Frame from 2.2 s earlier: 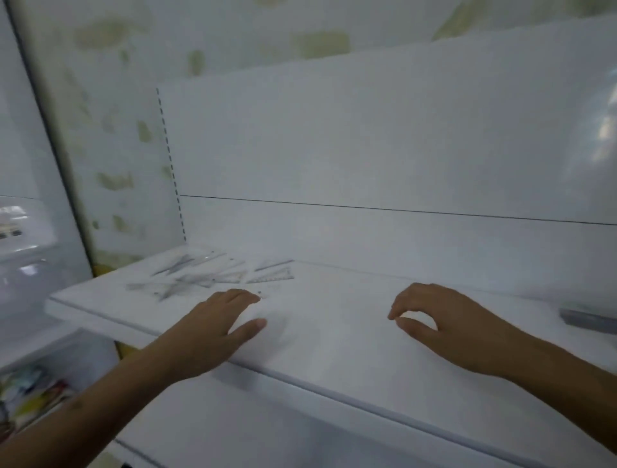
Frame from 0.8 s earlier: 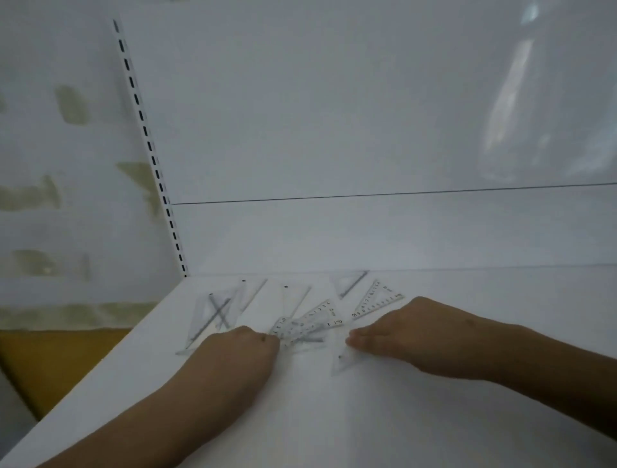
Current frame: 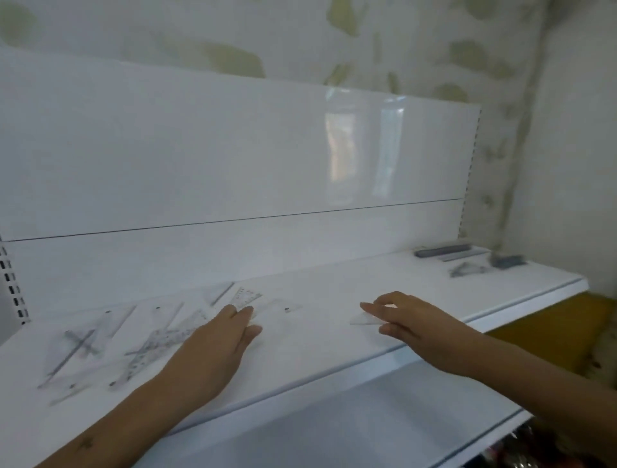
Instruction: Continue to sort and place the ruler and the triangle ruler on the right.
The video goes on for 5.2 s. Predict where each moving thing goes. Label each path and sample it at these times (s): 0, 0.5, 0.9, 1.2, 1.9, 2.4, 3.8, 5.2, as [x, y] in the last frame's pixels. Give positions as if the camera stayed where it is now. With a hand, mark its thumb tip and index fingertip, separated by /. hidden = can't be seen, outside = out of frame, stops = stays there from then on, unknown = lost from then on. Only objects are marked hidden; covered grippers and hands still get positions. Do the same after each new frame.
clear plastic triangle ruler: [275, 311] [425, 301] [487, 286] [483, 259] [481, 261] [475, 268] hidden hidden
clear plastic triangle ruler: [371, 317] [530, 303] [578, 306] [569, 277] [508, 251] [500, 256] hidden hidden
clear plastic triangle ruler: [166, 317] [166, 317] [166, 317] [166, 317] [166, 317] [166, 317] [166, 317] [181, 304]
left hand: [262, 316]/[259, 305] [421, 309]/[417, 289] [481, 293]/[477, 279] [475, 263]/[473, 252] [482, 266]/[468, 259] [471, 276]/[468, 267] [205, 416]/[204, 396] [157, 298]/[174, 292]
right hand: [381, 323]/[359, 300] [538, 317]/[524, 278] [584, 316]/[565, 282] [571, 282]/[560, 258] [512, 250]/[501, 238] [508, 261]/[492, 248] [300, 326]/[274, 307] [231, 280]/[214, 280]

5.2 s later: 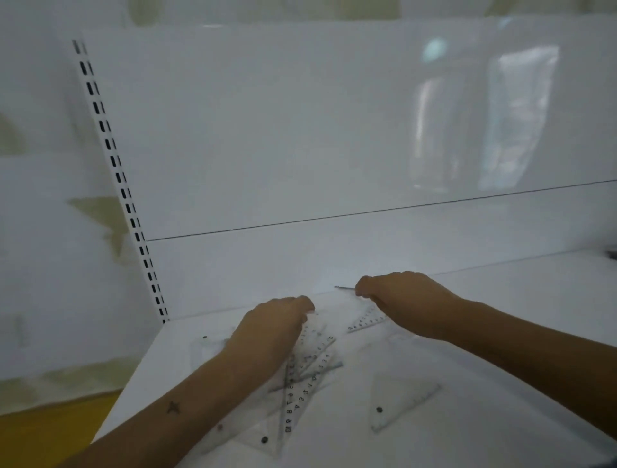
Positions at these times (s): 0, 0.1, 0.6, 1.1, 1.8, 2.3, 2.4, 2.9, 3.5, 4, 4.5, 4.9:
clear plastic triangle ruler: [316, 317] [319, 310] [410, 304] outside outside outside outside outside outside hidden hidden hidden
clear plastic triangle ruler: [352, 292] [367, 283] [517, 310] outside outside outside outside outside hidden hidden hidden hidden
left hand: [295, 311]/[311, 304] [304, 291]/[313, 296] [420, 283]/[421, 269] outside outside outside outside outside outside outside/[595, 344] [447, 461]/[348, 415] [344, 368]/[309, 326]
right hand: [376, 291]/[353, 290] [399, 293]/[373, 288] [522, 308]/[497, 281] outside outside outside outside outside outside outside [493, 386]/[423, 337] [380, 348]/[344, 323]

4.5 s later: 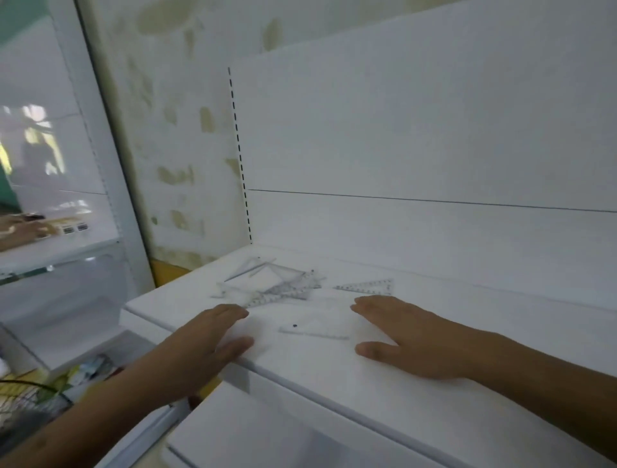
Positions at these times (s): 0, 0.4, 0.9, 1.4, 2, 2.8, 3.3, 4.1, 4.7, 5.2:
clear plastic triangle ruler: [284, 273] [284, 273] [310, 277] [300, 274] [294, 251] [376, 264] outside outside outside outside
clear plastic triangle ruler: [313, 328] [313, 328] [304, 306] [312, 299] [354, 279] [480, 295] hidden hidden outside outside
left hand: [262, 333]/[258, 305] [294, 296]/[298, 267] [309, 295]/[323, 267] [302, 275]/[315, 268] [291, 231]/[305, 225] [367, 276]/[396, 264] outside outside outside outside
right hand: [359, 343]/[350, 298] [329, 298]/[327, 277] [295, 310]/[299, 282] [303, 294]/[310, 292] [360, 267]/[344, 265] [450, 305]/[464, 265] unknown

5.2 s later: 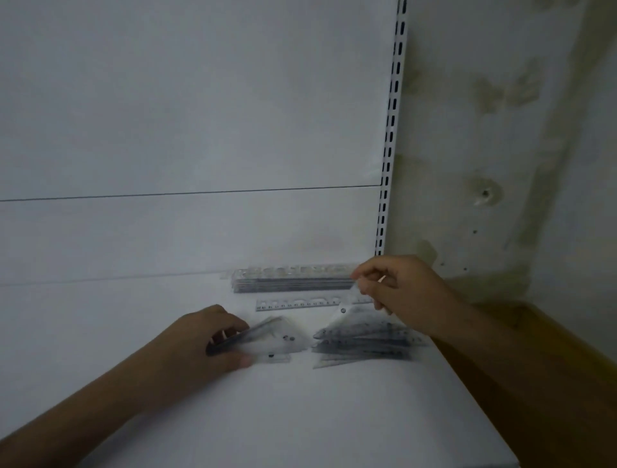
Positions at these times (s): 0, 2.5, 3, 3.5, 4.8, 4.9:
clear triangle ruler with black numbers: hidden hidden hidden outside [218, 319] [236, 314]
clear straight ruler: hidden outside outside outside [312, 374] [352, 339]
right hand: [360, 280]/[349, 279] outside unknown

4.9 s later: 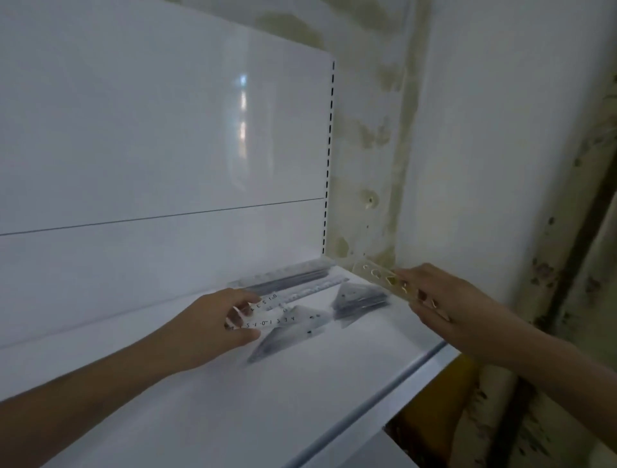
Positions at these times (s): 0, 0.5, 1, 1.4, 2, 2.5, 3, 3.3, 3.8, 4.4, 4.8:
clear triangle ruler with black numbers: [262, 314] [293, 316] [301, 318] [300, 320] hidden hidden hidden hidden hidden hidden hidden
clear straight ruler: [395, 283] [326, 256] [284, 266] [289, 264] [283, 291] hidden hidden hidden hidden hidden hidden
left hand: [259, 330]/[264, 300] [293, 327]/[288, 306] [308, 332]/[285, 318] [297, 333]/[279, 304] unknown
right hand: [407, 297]/[389, 274] [335, 261]/[321, 250] [281, 274]/[269, 268] [286, 275]/[269, 264] [45, 448]/[1, 421] unknown

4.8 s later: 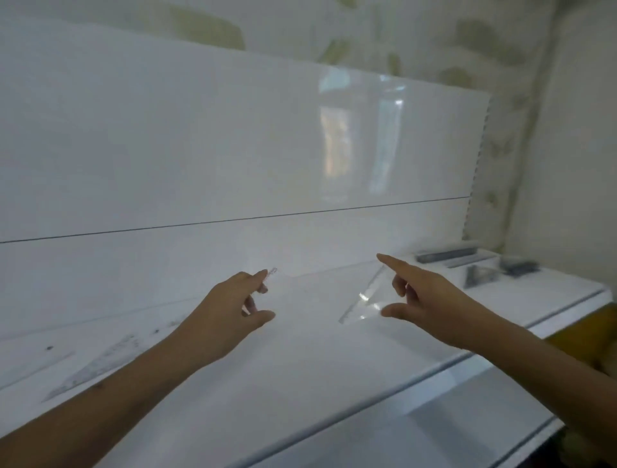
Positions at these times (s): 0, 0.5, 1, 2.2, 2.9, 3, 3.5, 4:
clear plastic triangle ruler: [260, 288] [482, 272] [483, 266] [482, 275] hidden hidden hidden hidden
clear plastic triangle ruler: [368, 299] [603, 304] [587, 265] [487, 270] hidden hidden hidden hidden
clear plastic triangle ruler: [39, 360] [39, 360] [39, 360] [39, 360] [39, 360] [39, 360] [39, 360] [52, 354]
left hand: [275, 309]/[276, 277] [483, 288]/[468, 268] [489, 271]/[474, 266] [503, 285]/[435, 272] [417, 325]/[358, 299] [368, 364]/[313, 332] outside [73, 355]/[69, 340]
right hand: [378, 308]/[373, 253] [612, 312]/[600, 276] [594, 269]/[586, 252] [504, 268]/[480, 265] [438, 285]/[403, 265] [402, 304]/[366, 280] [205, 369]/[181, 335] [136, 356]/[114, 345]

